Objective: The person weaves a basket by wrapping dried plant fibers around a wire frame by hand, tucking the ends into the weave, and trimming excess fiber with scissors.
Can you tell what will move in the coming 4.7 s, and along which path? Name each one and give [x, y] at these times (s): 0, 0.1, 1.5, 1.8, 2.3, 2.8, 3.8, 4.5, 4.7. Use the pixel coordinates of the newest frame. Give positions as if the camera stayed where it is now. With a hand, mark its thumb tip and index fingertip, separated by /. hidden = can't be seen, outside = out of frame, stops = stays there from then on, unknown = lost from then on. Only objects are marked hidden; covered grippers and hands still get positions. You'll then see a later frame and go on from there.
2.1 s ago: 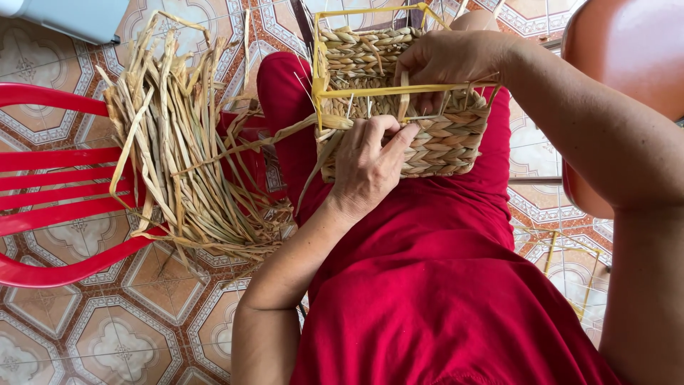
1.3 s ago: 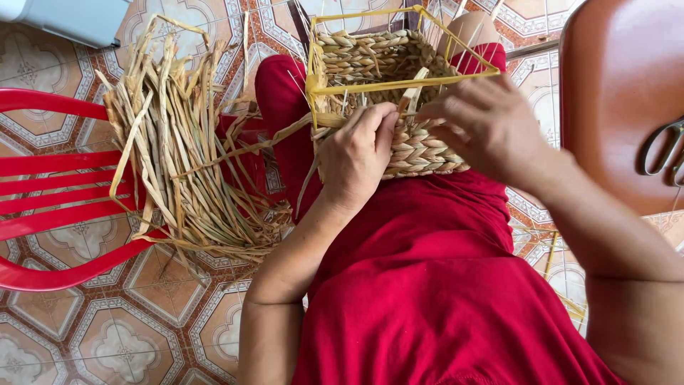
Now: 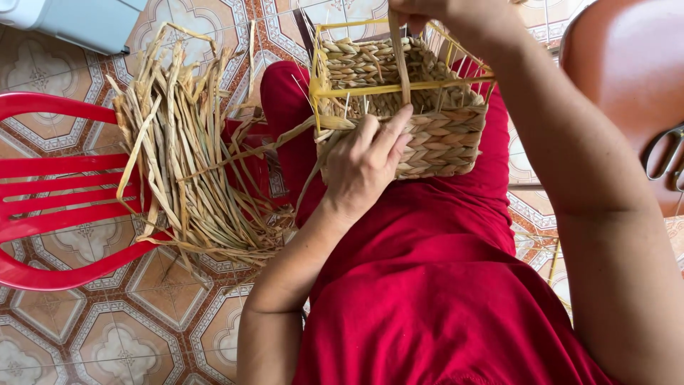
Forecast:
short flat dried fiber strand: [401, 62] [407, 65] [402, 75] [403, 83] [405, 96] [407, 96] [411, 94] [426, 137] [434, 147]
left hand: [406, 132]/[409, 107] [407, 129]/[408, 104] [398, 133]/[407, 117] [394, 141]/[411, 118] [403, 142]/[414, 121] [407, 142]/[416, 120] [410, 126]/[409, 106] [396, 125]/[403, 116] [394, 128]/[406, 114]

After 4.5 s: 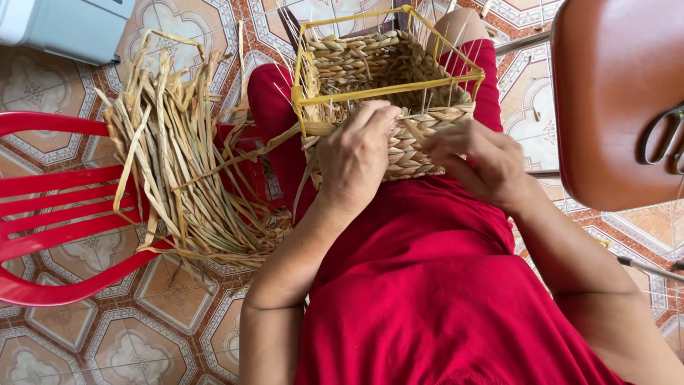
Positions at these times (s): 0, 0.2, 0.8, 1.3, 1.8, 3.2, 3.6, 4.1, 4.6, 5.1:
short flat dried fiber strand: [418, 132] [427, 142] [412, 64] [415, 86] [404, 95] [415, 106] [414, 104] [417, 107] [410, 103] [412, 114]
left hand: [387, 120]/[394, 111] [386, 124]/[397, 109] [381, 122]/[399, 105] [403, 121]/[405, 112] [404, 114]/[395, 123] [419, 123]/[407, 119] [414, 125]/[407, 118] [420, 123]/[406, 118] [412, 118]/[408, 119] [405, 104]/[405, 118]
right hand: [433, 155]/[440, 150] [449, 169]/[455, 165] [434, 2]/outside [419, 108]/[399, 100] [403, 72]/[408, 75] [417, 99]/[410, 99] [419, 103]/[409, 104] [422, 113]/[416, 112] [426, 102]/[416, 102] [432, 128]/[425, 113]

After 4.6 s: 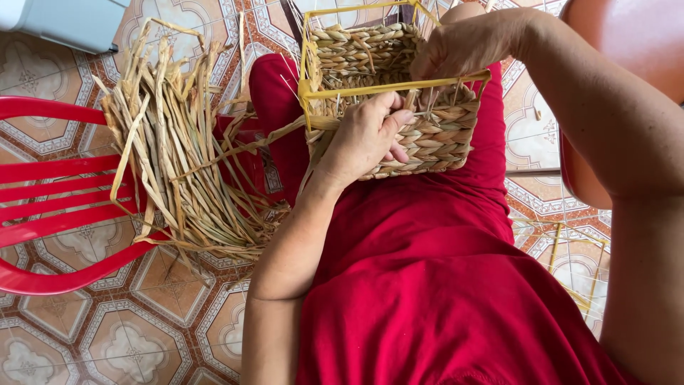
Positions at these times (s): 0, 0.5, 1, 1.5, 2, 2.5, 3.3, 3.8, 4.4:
short flat dried fiber strand: [410, 99] [412, 111] [413, 132] [412, 105] [402, 82] [408, 95] [416, 97] stops
left hand: [413, 116]/[409, 116] [406, 101]/[405, 115] [407, 97]/[402, 112] [398, 116]/[409, 105] [408, 112]/[406, 96] [411, 110]/[402, 116] [421, 116]/[414, 110] [422, 117]/[408, 113] [419, 116]/[406, 107]
right hand: [427, 99]/[417, 99] [432, 126]/[426, 111] [423, 167]/[423, 164] [423, 93]/[427, 94] [408, 55]/[391, 52] [400, 78]/[413, 76] [417, 74]/[406, 68] [419, 87]/[408, 84] [418, 99]/[412, 98]

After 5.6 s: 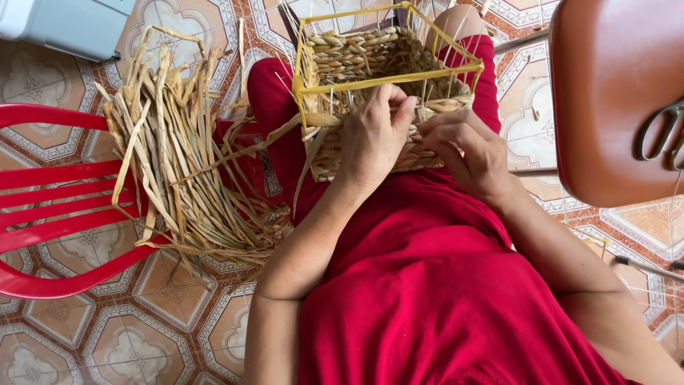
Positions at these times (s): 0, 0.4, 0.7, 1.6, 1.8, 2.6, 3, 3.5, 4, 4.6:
woven basket on yellow wire frame: [385, 91] [391, 93] [387, 95] [386, 97] [384, 98] [378, 106] [373, 102] [372, 103] [385, 100] [372, 78]
short flat dried fiber strand: [420, 113] [427, 127] [421, 101] [430, 106] hidden hidden hidden hidden hidden hidden
long tan dried fiber strand: [261, 143] [261, 143] [261, 143] [261, 143] [261, 143] [225, 179] [224, 138] [224, 146] [259, 147] [334, 146]
pale greenish dried fiber strand: [307, 165] [307, 165] [307, 165] [307, 165] [307, 165] [307, 165] [313, 152] hidden hidden [362, 81]
left hand: [414, 101]/[402, 104] [411, 113]/[414, 108] [403, 117]/[410, 109] [421, 108]/[430, 101] [421, 113]/[427, 101] [295, 129]/[290, 124] [314, 150]/[280, 138] [308, 136]/[294, 127] [316, 112]/[309, 109] [264, 88]/[266, 80]
right hand: [430, 138]/[436, 134] [440, 153]/[447, 151] [428, 68]/[433, 70] [446, 109]/[458, 99] [437, 110]/[449, 104] [331, 127]/[321, 115] [325, 119]/[318, 106] [325, 120]/[319, 108] [311, 124]/[321, 108] [466, 24]/[481, 20]

